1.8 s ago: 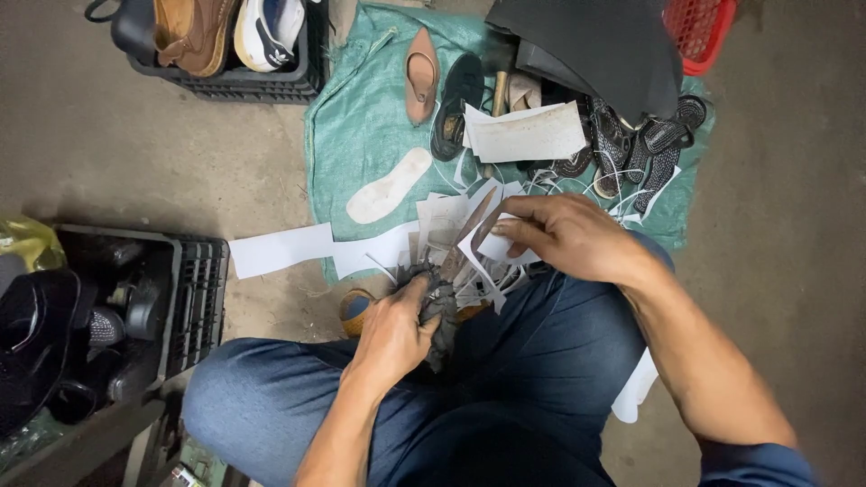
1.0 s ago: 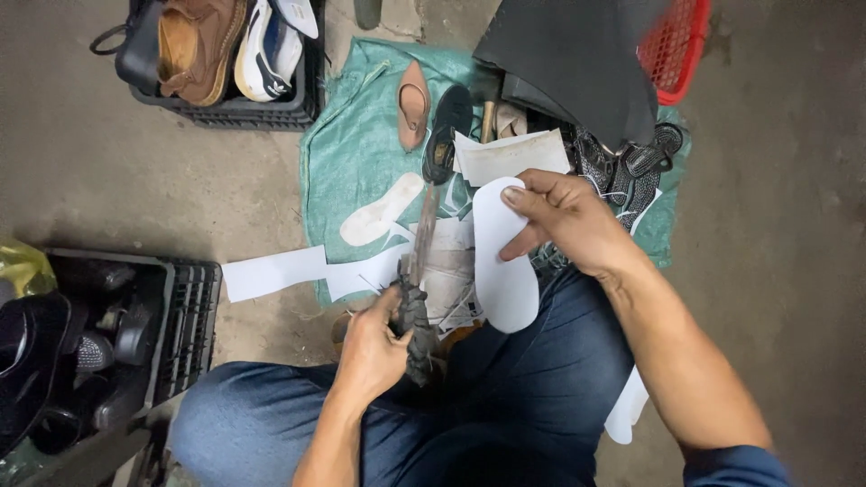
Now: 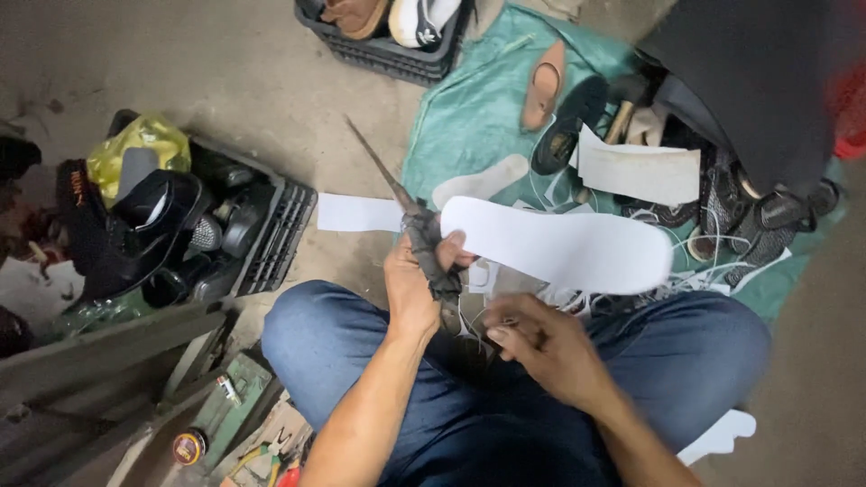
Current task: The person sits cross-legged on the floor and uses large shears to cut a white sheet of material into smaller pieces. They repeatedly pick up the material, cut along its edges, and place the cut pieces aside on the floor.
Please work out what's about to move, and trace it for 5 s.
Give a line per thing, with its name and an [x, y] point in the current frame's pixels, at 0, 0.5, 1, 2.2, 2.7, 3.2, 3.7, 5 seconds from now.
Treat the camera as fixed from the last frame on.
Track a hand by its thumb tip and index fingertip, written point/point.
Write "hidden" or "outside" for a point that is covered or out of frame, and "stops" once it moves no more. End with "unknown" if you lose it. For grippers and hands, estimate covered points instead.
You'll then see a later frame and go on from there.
large shears with cloth-wrapped handles: [417, 221] [491, 274] [522, 304] [515, 293] [511, 285] [505, 291] [499, 301] [426, 176]
white insole-shaped cutout: [558, 248] [687, 274] [713, 304] [689, 292] [693, 289] [696, 287] [703, 264] [574, 122]
left hand: [460, 236]/[452, 240] [515, 314]/[510, 298] [514, 361]/[509, 338] [512, 335]/[511, 318] [503, 332]/[503, 310] [494, 336]/[495, 307] [484, 342]/[492, 322] [464, 210]/[451, 180]
right hand: [494, 333]/[489, 314] [555, 278]/[586, 244] [595, 274]/[593, 265] [573, 269]/[580, 282] [557, 279]/[574, 258] [579, 256]/[581, 253] [581, 254]/[587, 271] [512, 185]/[497, 165]

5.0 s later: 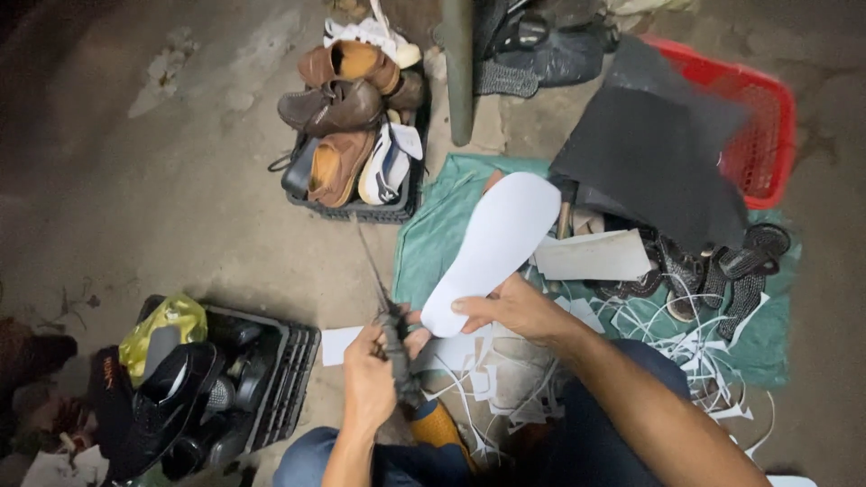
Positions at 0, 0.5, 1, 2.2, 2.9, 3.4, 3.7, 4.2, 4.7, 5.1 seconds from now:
large shears with cloth-wrapped handles: [388, 314] [330, 288] hidden [228, 312] [255, 301] [276, 305] [281, 306] [309, 300] [340, 294] [345, 302]
white insole-shaped cutout: [490, 250] [651, 218] outside hidden hidden hidden hidden hidden hidden hidden
long white sheet strip: [341, 345] [341, 345] [341, 345] [352, 335] [397, 321] [467, 347] [467, 347] [471, 350] [428, 245] [350, 302]
left hand: [423, 335]/[411, 311] [358, 322]/[359, 315] [309, 309]/[324, 307] [272, 317]/[279, 309] [291, 311]/[299, 302] [311, 315]/[316, 310] [317, 313]/[321, 309] [352, 315]/[348, 302] [384, 305]/[369, 296] [370, 292]/[365, 293]
right hand: [453, 309]/[443, 293] [652, 228]/[649, 219] outside [399, 341]/[402, 336] [463, 310]/[465, 296] [475, 307]/[456, 290] [462, 295]/[456, 287] [494, 322]/[495, 313] [506, 244]/[519, 236] [447, 353]/[435, 312]

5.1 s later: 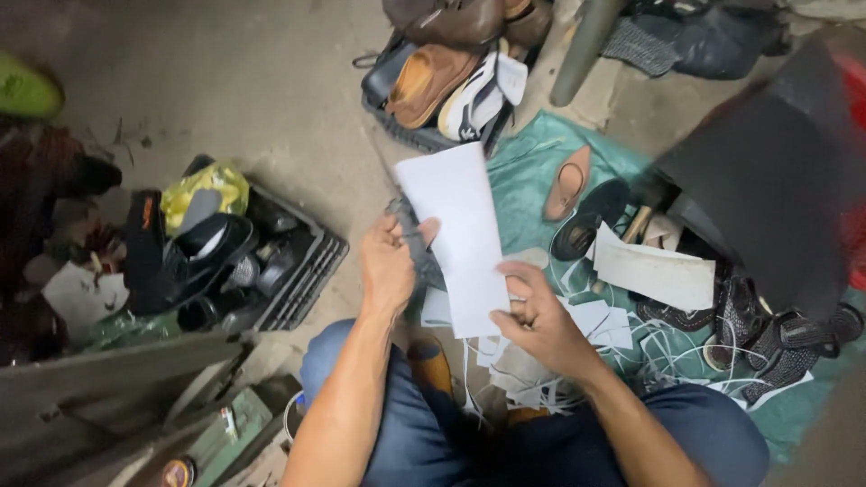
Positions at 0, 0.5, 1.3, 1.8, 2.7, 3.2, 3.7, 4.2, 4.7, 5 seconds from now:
large shears with cloth-wrapped handles: [409, 230] [422, 228] [439, 348] [462, 384] [474, 350] [485, 330] [483, 327] [481, 321] [483, 324] [482, 328]
long white sheet strip: [460, 237] [828, 173] hidden hidden hidden [769, 415] [747, 426] [739, 421] [728, 376] [715, 337]
left hand: [437, 229]/[430, 228] [455, 254]/[448, 247] [432, 344]/[456, 353] [449, 424]/[466, 388] [470, 399]/[468, 394] [483, 390]/[466, 341] [481, 387]/[464, 338] [487, 383]/[462, 324] [475, 382]/[467, 335] [471, 389]/[464, 341]
right hand: [496, 318]/[497, 274] [562, 256]/[614, 187] [592, 270]/[688, 196] [592, 302]/[724, 224] [564, 299]/[692, 252] [547, 309]/[654, 248] [545, 307]/[659, 255] [541, 311]/[652, 256] [550, 308]/[650, 239] [562, 307]/[649, 224]

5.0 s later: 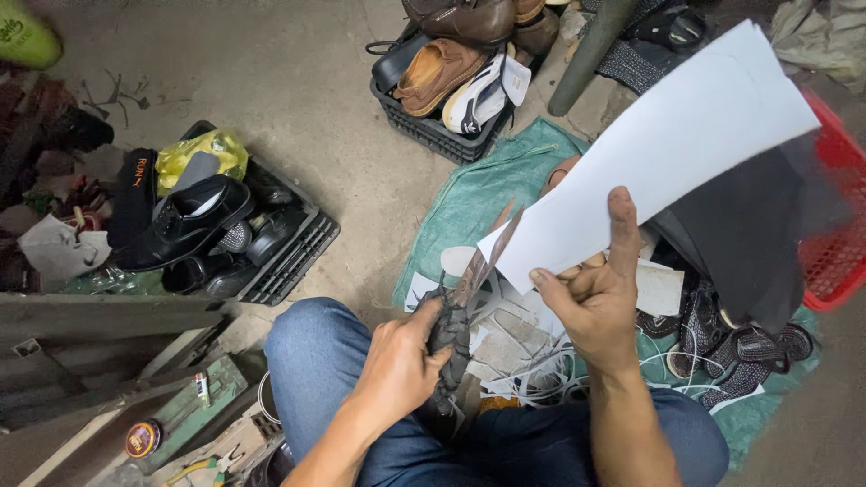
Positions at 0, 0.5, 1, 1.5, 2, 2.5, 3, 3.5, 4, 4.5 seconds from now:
large shears with cloth-wrapped handles: [463, 294] [465, 308] [464, 310] [460, 310] [456, 312] [450, 312] [447, 313] [443, 310] [444, 317] [447, 308]
long white sheet strip: [649, 160] [625, 164] [601, 168] [586, 171] [578, 178] [568, 181] [558, 187] [548, 194] [555, 224] [561, 210]
left hand: [447, 349]/[444, 304] [444, 369]/[440, 319] [440, 368]/[439, 322] [444, 365]/[433, 310] [445, 364]/[439, 315] [443, 359]/[439, 317] [434, 350]/[442, 313] [436, 346]/[434, 300] [435, 351]/[430, 323] [435, 351]/[431, 305]
right hand: [539, 274]/[622, 199] [546, 279]/[606, 199] [532, 282]/[585, 205] [520, 289]/[567, 212] [512, 292]/[555, 222] [505, 292]/[552, 226] [493, 292]/[536, 231] [482, 293]/[525, 236] [552, 281]/[549, 246] [541, 259]/[535, 238]

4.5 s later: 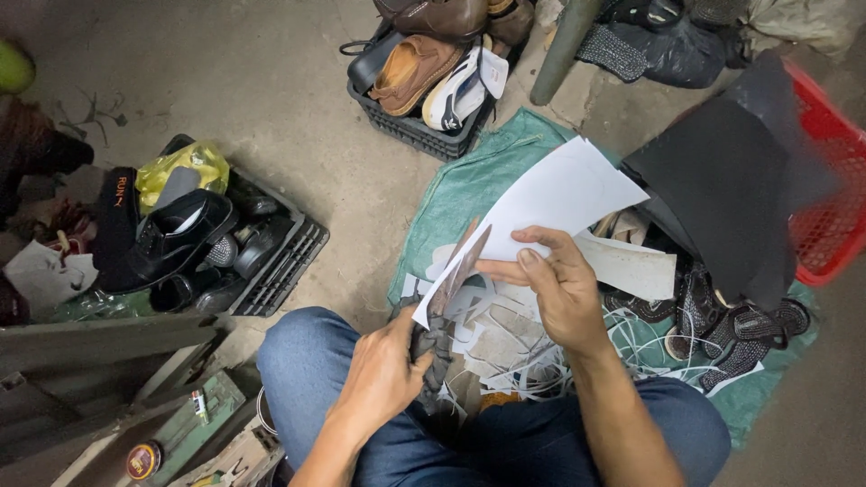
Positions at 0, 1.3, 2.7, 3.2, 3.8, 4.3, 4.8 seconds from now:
long white sheet strip: [541, 206] [521, 219] [493, 231] [504, 232] [496, 277] [501, 296] [509, 303]
left hand: [427, 355]/[420, 309] [416, 350]/[411, 298] [415, 342]/[424, 321] [414, 364]/[410, 339] [434, 356]/[422, 343] [434, 363]/[427, 339] [438, 362]/[430, 345]
right hand: [524, 257]/[516, 236] [497, 270]/[494, 247] [482, 282]/[502, 227] [501, 277]/[528, 215] [499, 326]/[516, 263] [510, 348]/[523, 285] [516, 359]/[527, 292]

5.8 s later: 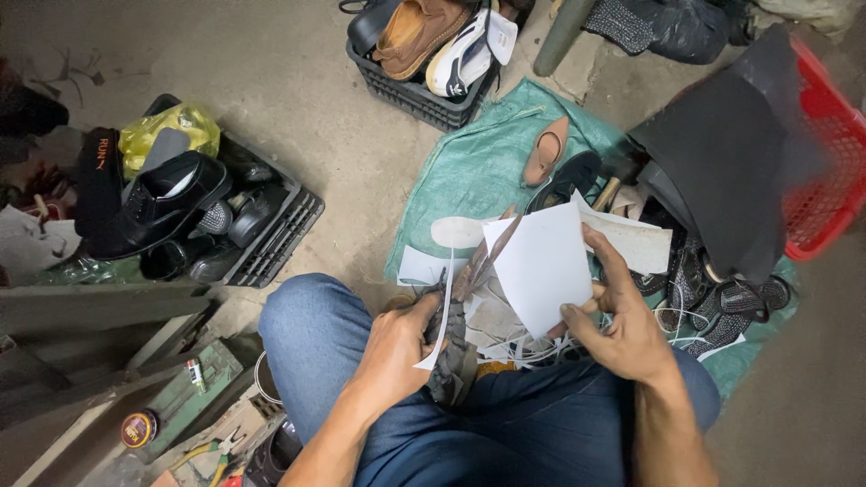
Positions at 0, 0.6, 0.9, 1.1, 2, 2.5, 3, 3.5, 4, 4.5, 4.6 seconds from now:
large shears with cloth-wrapped handles: [460, 289] [466, 298] [468, 300] [467, 301] [471, 316] [470, 322] [465, 324] [467, 306] [471, 307] stops
long white sheet strip: [539, 265] [549, 272] [549, 276] [547, 278] [553, 295] [551, 298] [536, 285] [599, 281] [596, 289] [608, 278] [614, 275]
left hand: [444, 336]/[447, 316] [448, 350]/[448, 325] [456, 350]/[445, 332] [458, 344]/[446, 331] [455, 355]/[449, 344] [456, 361]/[451, 346] [451, 349]/[447, 343] [468, 333]/[462, 331] [459, 341]/[450, 316] [463, 342]/[455, 327] [461, 343]/[455, 330]
right hand: [563, 313]/[590, 232] [570, 291]/[564, 248] [566, 294]/[560, 248] [568, 295]/[562, 247] [573, 307]/[560, 256] [571, 312]/[556, 263] [569, 291]/[564, 234] [530, 281]/[528, 321] [530, 271]/[503, 271] [534, 269]/[515, 295] [539, 268]/[528, 279]

